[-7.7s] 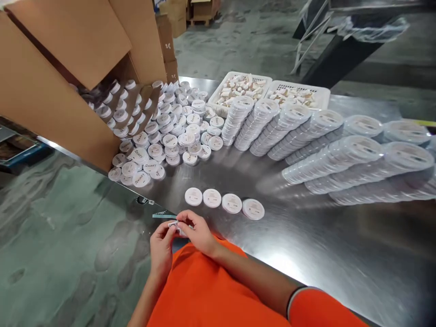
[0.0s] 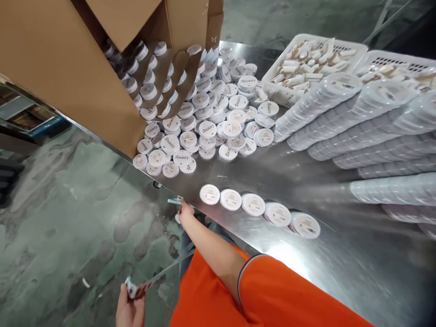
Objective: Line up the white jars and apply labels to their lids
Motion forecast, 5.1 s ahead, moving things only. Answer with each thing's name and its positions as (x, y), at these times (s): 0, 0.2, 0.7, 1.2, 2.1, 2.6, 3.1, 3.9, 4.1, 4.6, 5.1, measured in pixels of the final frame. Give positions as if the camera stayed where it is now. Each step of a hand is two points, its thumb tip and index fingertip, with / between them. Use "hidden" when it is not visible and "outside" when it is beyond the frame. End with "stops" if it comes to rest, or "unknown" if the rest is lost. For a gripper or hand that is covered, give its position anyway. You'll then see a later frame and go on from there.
label sticker strip: hidden (140, 286) (138, 271) (161, 208) (208, 218) (208, 218) (210, 220) (221, 216) (228, 215) (234, 230) (232, 230)

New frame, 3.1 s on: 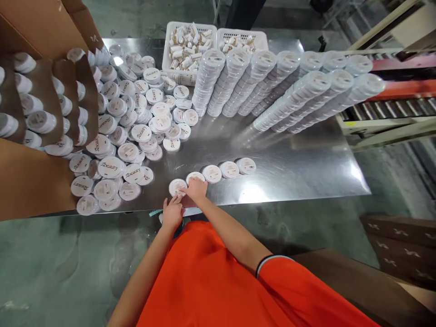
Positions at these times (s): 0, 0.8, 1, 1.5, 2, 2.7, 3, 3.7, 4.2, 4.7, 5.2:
label sticker strip: (191, 212) (195, 204) (200, 199) (210, 207) (210, 206) (209, 204) (211, 203) (230, 194) (234, 198) (229, 201) (229, 200)
left hand: (181, 209)/(184, 211) (191, 196)/(190, 201) (203, 199)/(198, 200) (210, 197)/(203, 210) (205, 204)/(207, 206) (204, 202)/(206, 203) (205, 198)/(207, 204) (230, 187)/(225, 193) (225, 193)/(226, 199) (222, 193)/(224, 195) (221, 193)/(223, 194)
right hand: (180, 185)/(189, 183) (192, 199)/(191, 195) (201, 199)/(199, 195) (209, 195)/(210, 198) (204, 181)/(203, 185) (200, 181)/(204, 178) (206, 179)/(204, 180) (229, 188)/(229, 188) (224, 173)/(223, 175) (219, 175)/(218, 178) (217, 174)/(220, 172)

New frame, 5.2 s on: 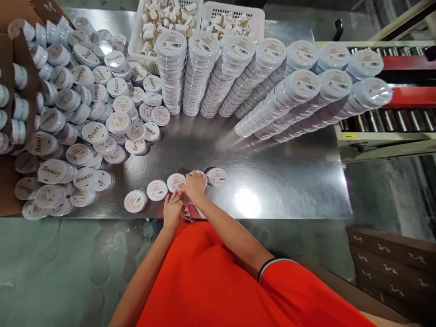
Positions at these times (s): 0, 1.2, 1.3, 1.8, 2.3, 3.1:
label sticker strip: (189, 213) (201, 209) (202, 207) (210, 212) (205, 210) (205, 209)
left hand: (182, 204)/(185, 204) (198, 199)/(196, 204) (199, 199)/(197, 205) (203, 201)/(197, 210) (201, 202)/(202, 205) (199, 202)/(203, 204)
right hand: (181, 183)/(187, 180) (200, 200)/(200, 201) (201, 200)/(202, 200) (211, 189)/(210, 193) (206, 182)/(204, 184) (202, 179)/(208, 178)

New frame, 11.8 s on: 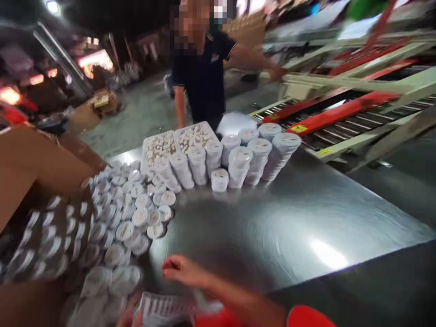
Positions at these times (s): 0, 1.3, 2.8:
label sticker strip: (163, 309) outside hidden
left hand: (150, 282)/(146, 274) outside/(139, 315) unknown
right hand: (164, 277)/(166, 274) outside (151, 242)/(152, 228)

